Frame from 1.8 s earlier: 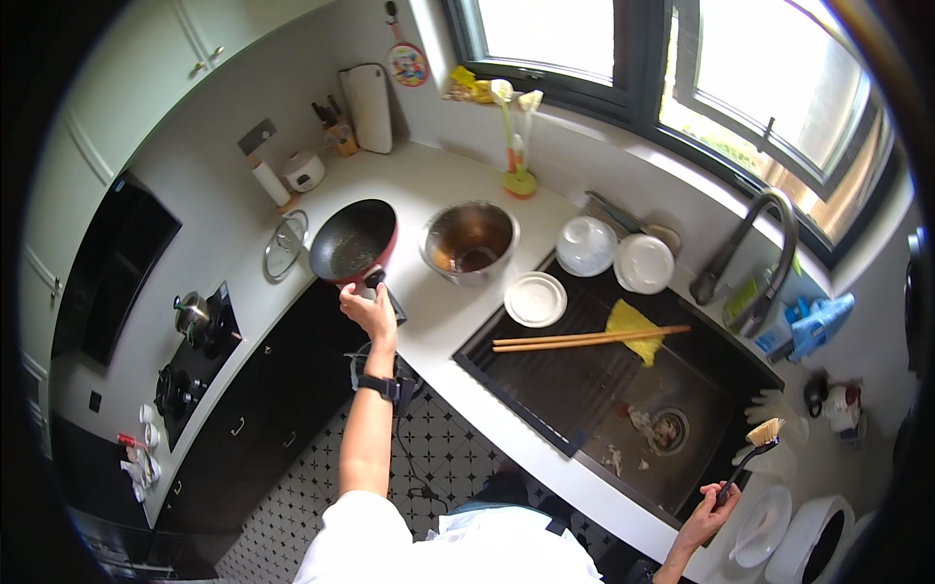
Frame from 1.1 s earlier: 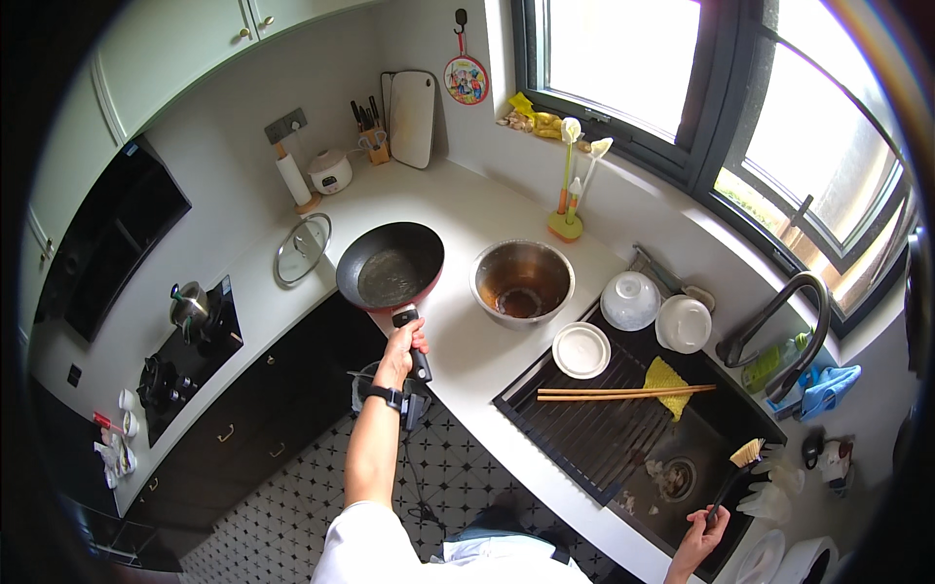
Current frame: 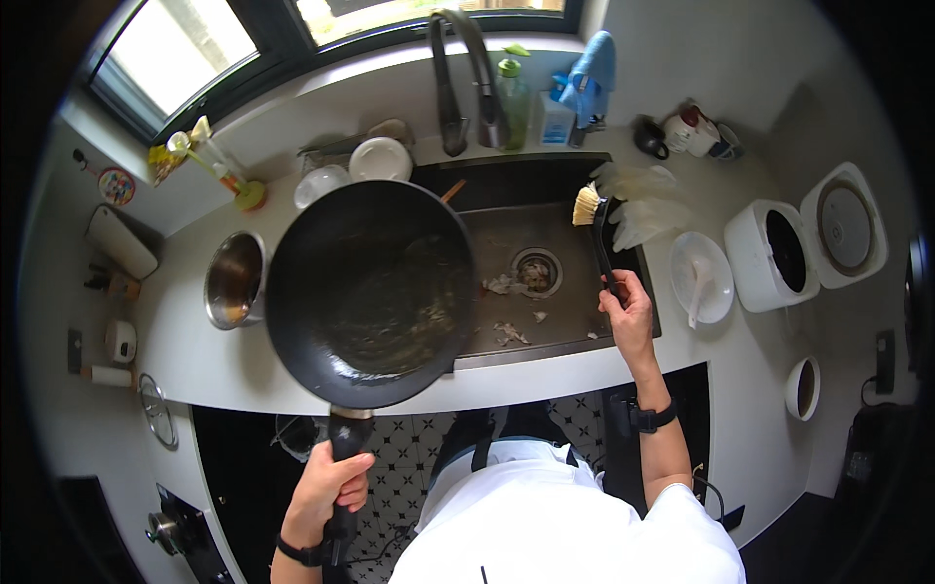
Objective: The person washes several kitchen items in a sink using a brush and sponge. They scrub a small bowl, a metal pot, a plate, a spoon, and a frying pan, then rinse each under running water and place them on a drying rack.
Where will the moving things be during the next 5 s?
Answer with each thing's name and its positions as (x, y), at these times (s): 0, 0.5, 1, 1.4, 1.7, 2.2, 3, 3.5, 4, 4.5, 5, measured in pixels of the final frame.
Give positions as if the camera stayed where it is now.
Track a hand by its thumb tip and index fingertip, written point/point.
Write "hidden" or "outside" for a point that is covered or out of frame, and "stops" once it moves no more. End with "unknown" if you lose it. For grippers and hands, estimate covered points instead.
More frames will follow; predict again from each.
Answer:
red frying pan with black interior: (371, 292) (541, 249) (521, 251) (518, 247) (532, 234) (545, 232) (542, 240) (545, 244) (542, 236) (541, 242) (549, 240)
black-handled dish brush: (600, 241) (652, 271) (632, 272) (609, 276) (572, 255) (535, 302) (535, 282) (571, 279) (524, 298) (591, 250) (550, 219)
left hand: (372, 456)/(357, 467) (501, 361)/(480, 362) (476, 335)/(466, 337) (457, 330)/(446, 319) (483, 334)/(470, 330) (513, 342)/(498, 342) (503, 347)/(488, 342) (502, 351)/(484, 347) (499, 345)/(491, 342) (494, 349)/(480, 344) (503, 350)/(488, 346)
right hand: (603, 291)/(606, 279) (649, 319)/(653, 308) (639, 316)/(642, 305) (621, 309)/(618, 303) (588, 283)/(584, 263) (560, 312)/(547, 300) (568, 302)/(561, 293) (590, 302)/(583, 291) (540, 312)/(528, 293) (608, 275)/(604, 255) (559, 247)/(559, 227)

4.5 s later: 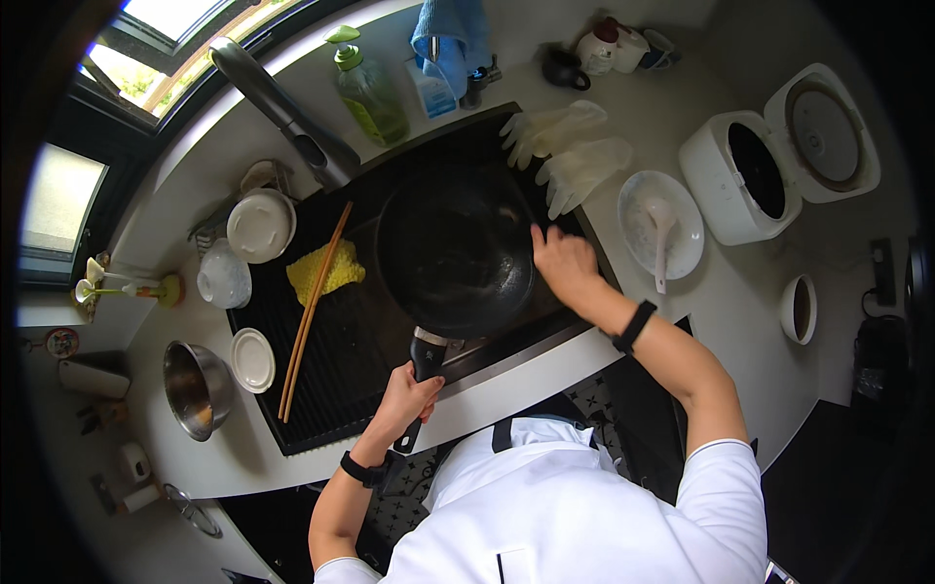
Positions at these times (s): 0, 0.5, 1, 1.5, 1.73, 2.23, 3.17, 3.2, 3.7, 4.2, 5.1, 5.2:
red frying pan with black interior: (456, 250) (462, 248) (463, 252) (465, 253) (454, 247) (464, 255) (451, 237) (446, 235) (456, 255) (450, 237) (439, 241) (436, 242)
black-handled dish brush: (523, 226) (466, 205) (467, 227) (500, 273) (509, 244) (519, 224) (435, 295) (448, 301) (422, 215) (429, 266) (479, 244) (477, 228)
left hand: (444, 378)/(428, 379) (453, 379)/(436, 382) (456, 378)/(438, 383) (457, 376)/(440, 378) (452, 372)/(436, 374) (462, 379)/(443, 382) (458, 365)/(448, 370) (454, 363)/(444, 367) (445, 381)/(430, 382) (456, 368)/(441, 374) stops
right hand: (550, 251)/(540, 228) (485, 235)/(478, 212) (489, 249)/(482, 232) (512, 289)/(505, 279) (519, 281)/(517, 276) (530, 251)/(528, 238) (463, 303)/(452, 304) (479, 317)/(465, 314) (448, 210)/(440, 204) (454, 275)/(437, 268) (510, 264)/(507, 255) (502, 255)/(498, 243)

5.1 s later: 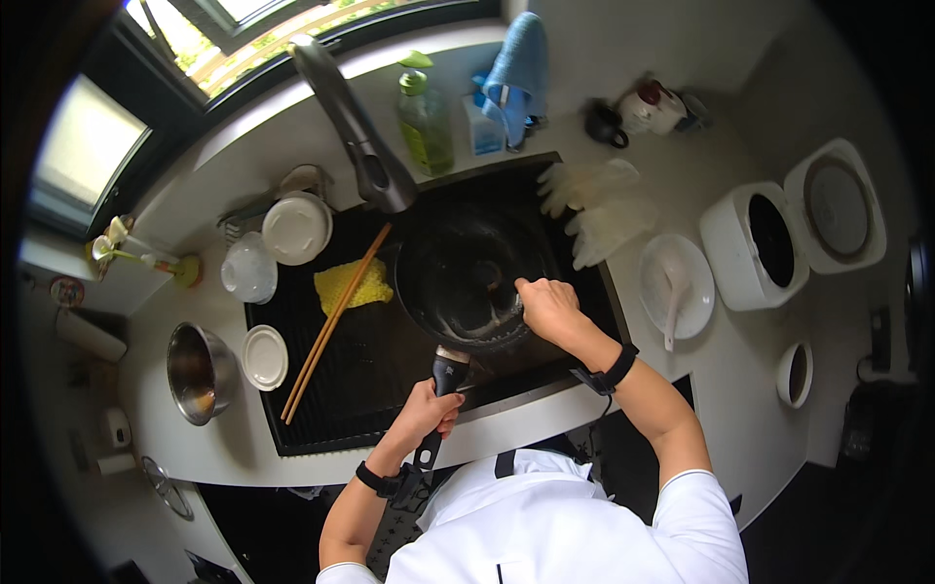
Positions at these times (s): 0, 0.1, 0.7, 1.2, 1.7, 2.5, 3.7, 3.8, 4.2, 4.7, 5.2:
black-handled dish brush: (508, 285) (509, 269) (519, 266) (515, 277) (515, 277) (513, 263) (461, 286) (490, 256) (472, 334) (447, 274) (527, 285)
left hand: (464, 398)/(448, 399) (464, 396)/(447, 399) (466, 395)/(450, 402) (467, 390)/(452, 398) (464, 399)/(450, 405) (464, 393)/(453, 398) (479, 395)/(465, 400) (475, 396)/(461, 401) (474, 389)/(462, 395) (479, 397)/(468, 399) (458, 391)/(447, 395)
right hand: (532, 307)/(530, 298) (526, 297)/(524, 285) (552, 284)/(544, 253) (395, 268)/(379, 227) (379, 205)/(379, 171) (540, 289)/(526, 269) (486, 298)/(467, 280) (501, 274)/(496, 263) (506, 339)/(489, 331) (453, 289)/(451, 274) (556, 296)/(548, 290)

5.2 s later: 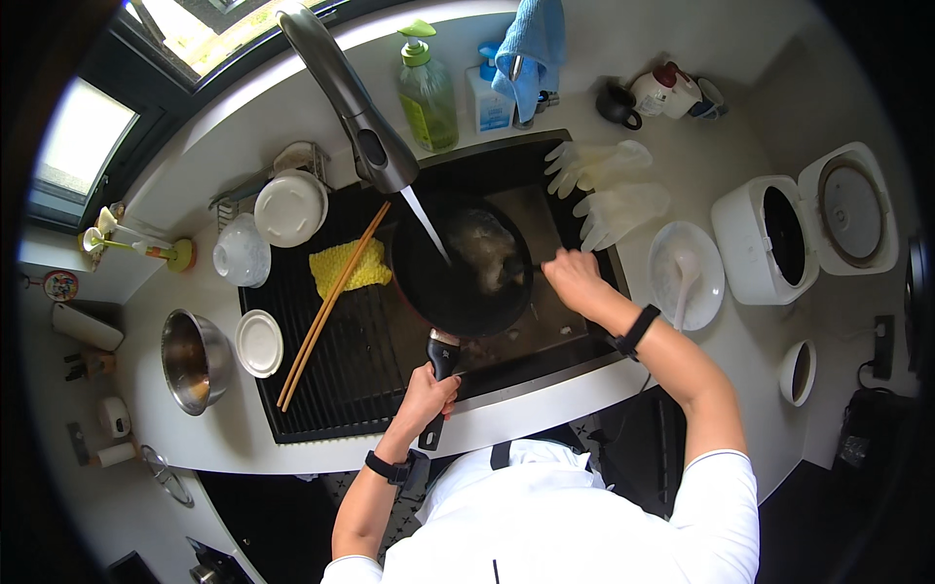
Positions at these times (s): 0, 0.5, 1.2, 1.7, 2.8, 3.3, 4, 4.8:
black-handled dish brush: (533, 269) (511, 263) (484, 218) (510, 323) (469, 269) (464, 276) (487, 272) (597, 334)
right hand: (562, 280)/(553, 273) (554, 288)/(533, 266) (505, 236)/(492, 223) (545, 328)/(529, 318) (495, 275)/(483, 267) (504, 289)/(496, 274) (520, 285)/(516, 271) (620, 372)/(613, 343)

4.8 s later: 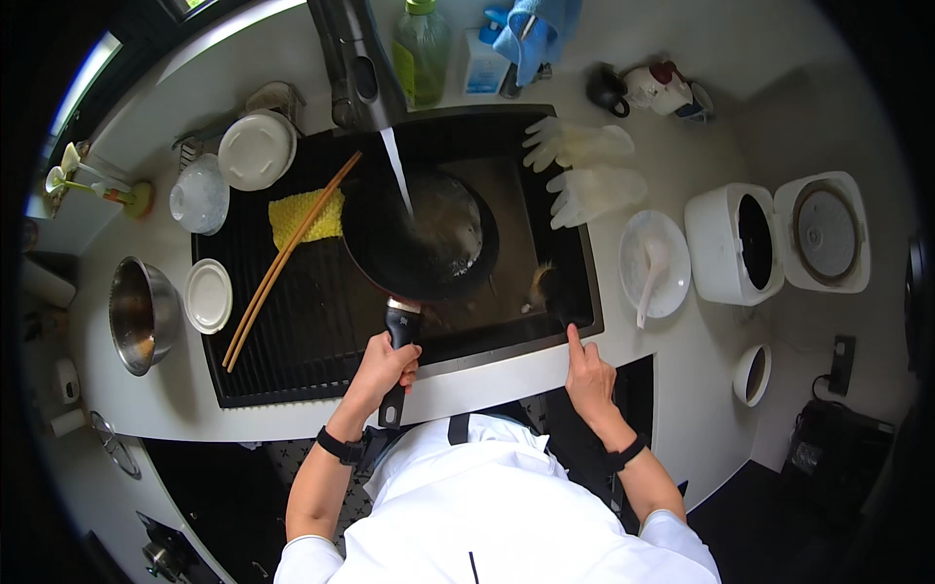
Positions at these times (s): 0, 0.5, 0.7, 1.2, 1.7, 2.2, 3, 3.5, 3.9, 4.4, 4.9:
red frying pan with black interior: (419, 234) (420, 234) (421, 235) (424, 237) (470, 259) (484, 241) (421, 228) stops
black-handled dish brush: (561, 310) (551, 294) (541, 299) (533, 269) (577, 254) (590, 241) (455, 288) (469, 276) (477, 213) (466, 201) (420, 222)
left hand: (419, 348)/(408, 354) (420, 350)/(406, 354) (421, 349)/(409, 355) (422, 353)/(408, 355) (420, 330)/(430, 356) (427, 338)/(424, 360) (419, 350)/(404, 354) stops
right hand: (579, 352)/(575, 322) (573, 336)/(567, 313) (564, 329)/(559, 309) (549, 301)/(548, 280) (589, 300)/(589, 275) (609, 295)/(611, 264) (484, 298)/(472, 288) (492, 291)/(480, 286) (495, 244)/(491, 231) (480, 230)/(475, 208) (440, 237)/(429, 229)

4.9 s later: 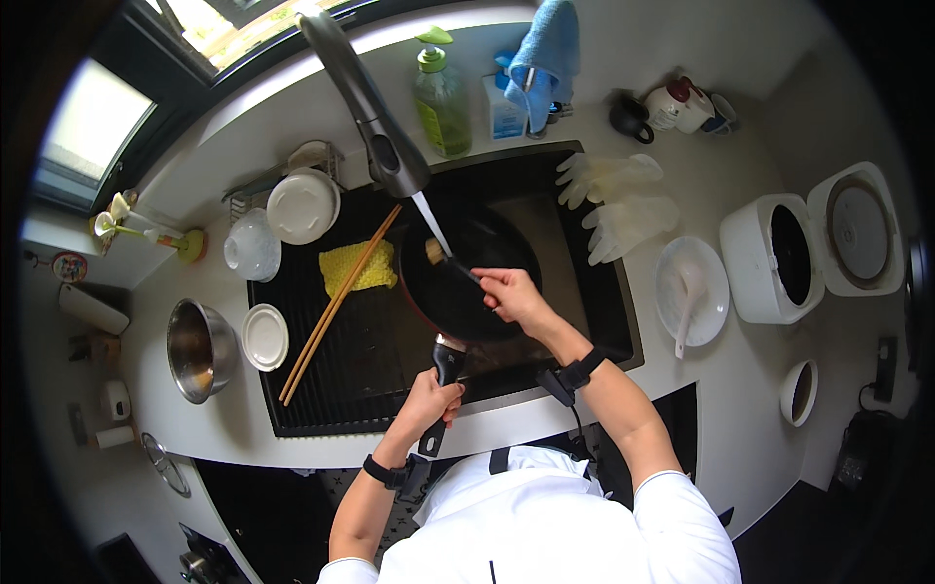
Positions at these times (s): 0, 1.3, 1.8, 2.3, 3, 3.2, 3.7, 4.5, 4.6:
red frying pan with black interior: (469, 272) (460, 286) (465, 295) (468, 293) (478, 282) (473, 282) (477, 280) (476, 271) (475, 272)
black-handled dish brush: (462, 269) (572, 299) (501, 276) (324, 386) (340, 374) stops
left hand: (464, 388)/(451, 388) (472, 391)/(460, 398) (477, 397)/(467, 408) (470, 394)/(464, 401) (469, 401)/(456, 402) (470, 398)/(457, 400) (468, 397)/(459, 399) (470, 386)/(459, 389) (469, 387)/(461, 389)
right hand: (482, 281)/(472, 273) (584, 308)/(585, 303) (547, 314)/(545, 296) (370, 375)/(360, 366) (404, 317)/(394, 304) (442, 279)/(435, 263) (374, 224)/(391, 167) (365, 227)/(390, 163) (365, 228)/(389, 163)

